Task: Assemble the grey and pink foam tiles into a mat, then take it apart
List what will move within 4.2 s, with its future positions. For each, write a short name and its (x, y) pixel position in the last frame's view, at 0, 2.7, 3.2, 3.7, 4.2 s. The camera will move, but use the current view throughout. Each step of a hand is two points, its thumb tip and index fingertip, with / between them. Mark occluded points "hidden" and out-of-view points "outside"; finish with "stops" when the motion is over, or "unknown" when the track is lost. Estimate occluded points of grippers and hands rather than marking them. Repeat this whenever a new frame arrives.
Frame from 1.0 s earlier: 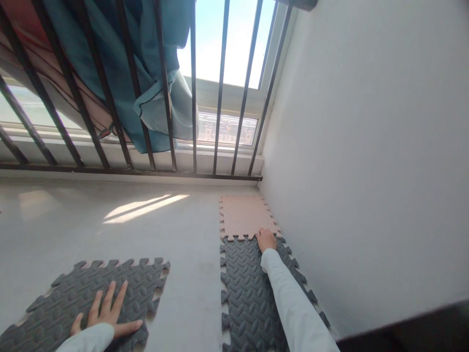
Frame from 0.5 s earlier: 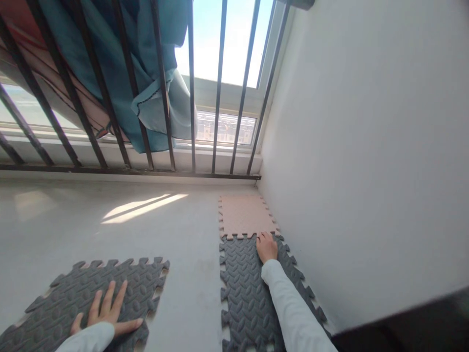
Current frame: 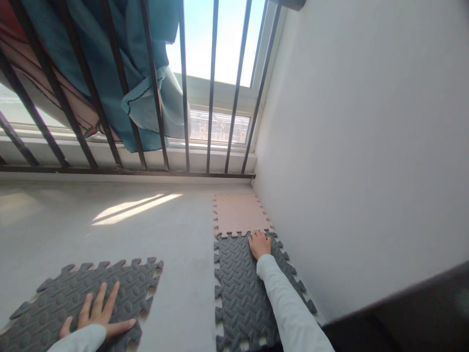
right hand: (250, 238)/(252, 236) (228, 241)/(232, 234) (221, 247)/(225, 235) (218, 244)/(223, 235) (235, 265)/(236, 256)

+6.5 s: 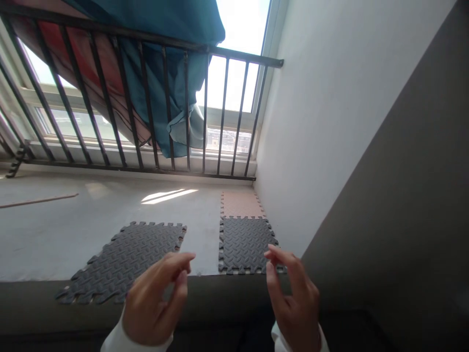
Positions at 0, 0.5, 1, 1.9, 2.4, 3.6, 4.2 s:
grey foam tile: (133, 257) (134, 258) (132, 259) (189, 240) stops
left hand: (170, 287)/(178, 267) (156, 288)/(152, 287) (152, 293)/(151, 287) (219, 266)/(219, 259) (218, 265)/(219, 259) (224, 262)/(222, 250) (224, 248)/(223, 241)
right hand: (273, 271)/(269, 252) (242, 273)/(236, 269) (238, 279)/(233, 276) stops

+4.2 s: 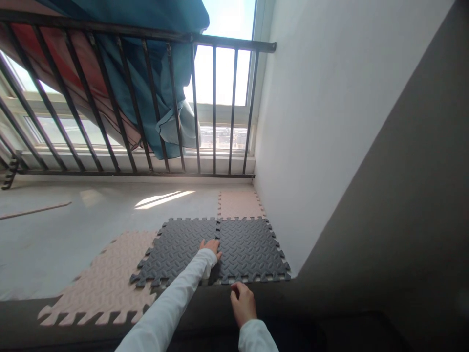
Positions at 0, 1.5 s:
left hand: (220, 254)/(220, 246) (176, 253)/(180, 245)
right hand: (235, 293)/(229, 291) (231, 284)/(226, 284)

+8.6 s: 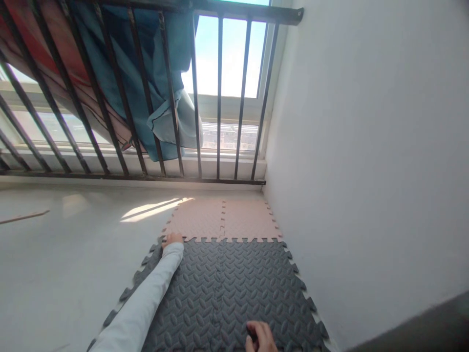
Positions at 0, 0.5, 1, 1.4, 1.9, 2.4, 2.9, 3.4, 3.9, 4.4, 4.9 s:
left hand: (177, 236)/(180, 237) (184, 244)/(178, 237) (178, 267)/(166, 244) (177, 269)/(168, 246) (177, 271)/(169, 248) (176, 272)/(168, 249) (175, 273)/(167, 251) (173, 277)/(167, 253) (174, 275)/(166, 252) (175, 272)/(167, 251) (177, 266)/(170, 244)

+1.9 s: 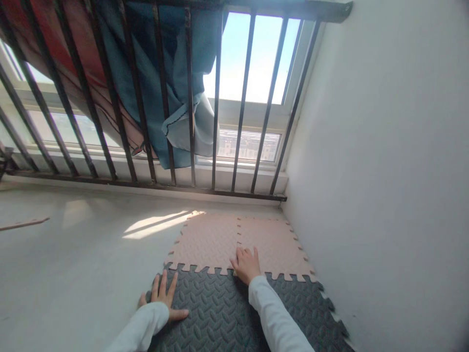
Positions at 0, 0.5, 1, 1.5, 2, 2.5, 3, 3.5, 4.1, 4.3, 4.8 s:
grey foam tile: (194, 313) (194, 313) (194, 313) (194, 313) (194, 313) (194, 313) (194, 313) (194, 313) (185, 309) stops
left hand: (184, 312)/(175, 276) (183, 314)/(174, 278) (182, 314)/(173, 279) (179, 319)/(173, 282) (180, 318)/(172, 282) (182, 313)/(173, 279) (185, 305)/(178, 271) outside outside outside outside
right hand: (231, 258)/(235, 251) (228, 248)/(237, 238) (231, 242)/(237, 232) (233, 234)/(237, 224) (230, 229)/(236, 219) (240, 246)/(244, 235) (253, 300)/(255, 275) outside outside outside outside

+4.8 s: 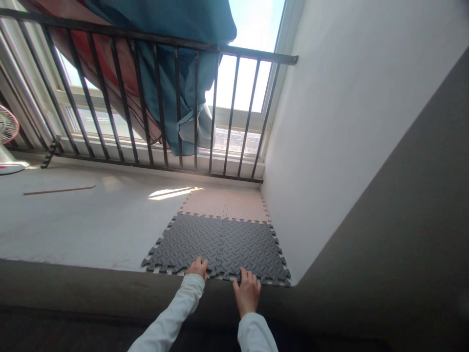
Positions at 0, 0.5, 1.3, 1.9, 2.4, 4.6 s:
grey foam tile: (252, 248) (249, 248) (247, 248) (248, 246) (249, 247) (240, 248)
pink foam tile: (245, 205) (245, 205) (245, 205) (242, 196) (243, 196) (218, 207)
grey foam tile: (189, 242) (186, 233) (169, 189) (131, 225) (169, 247) (41, 244)
pink foam tile: (206, 202) (205, 202) (212, 188) (199, 189) (199, 200) (105, 206)
left hand: (201, 273)/(207, 268) (200, 249)/(204, 249) (164, 174)/(160, 172) (97, 216)/(95, 214) (150, 283)/(153, 273) (32, 256)/(35, 259)

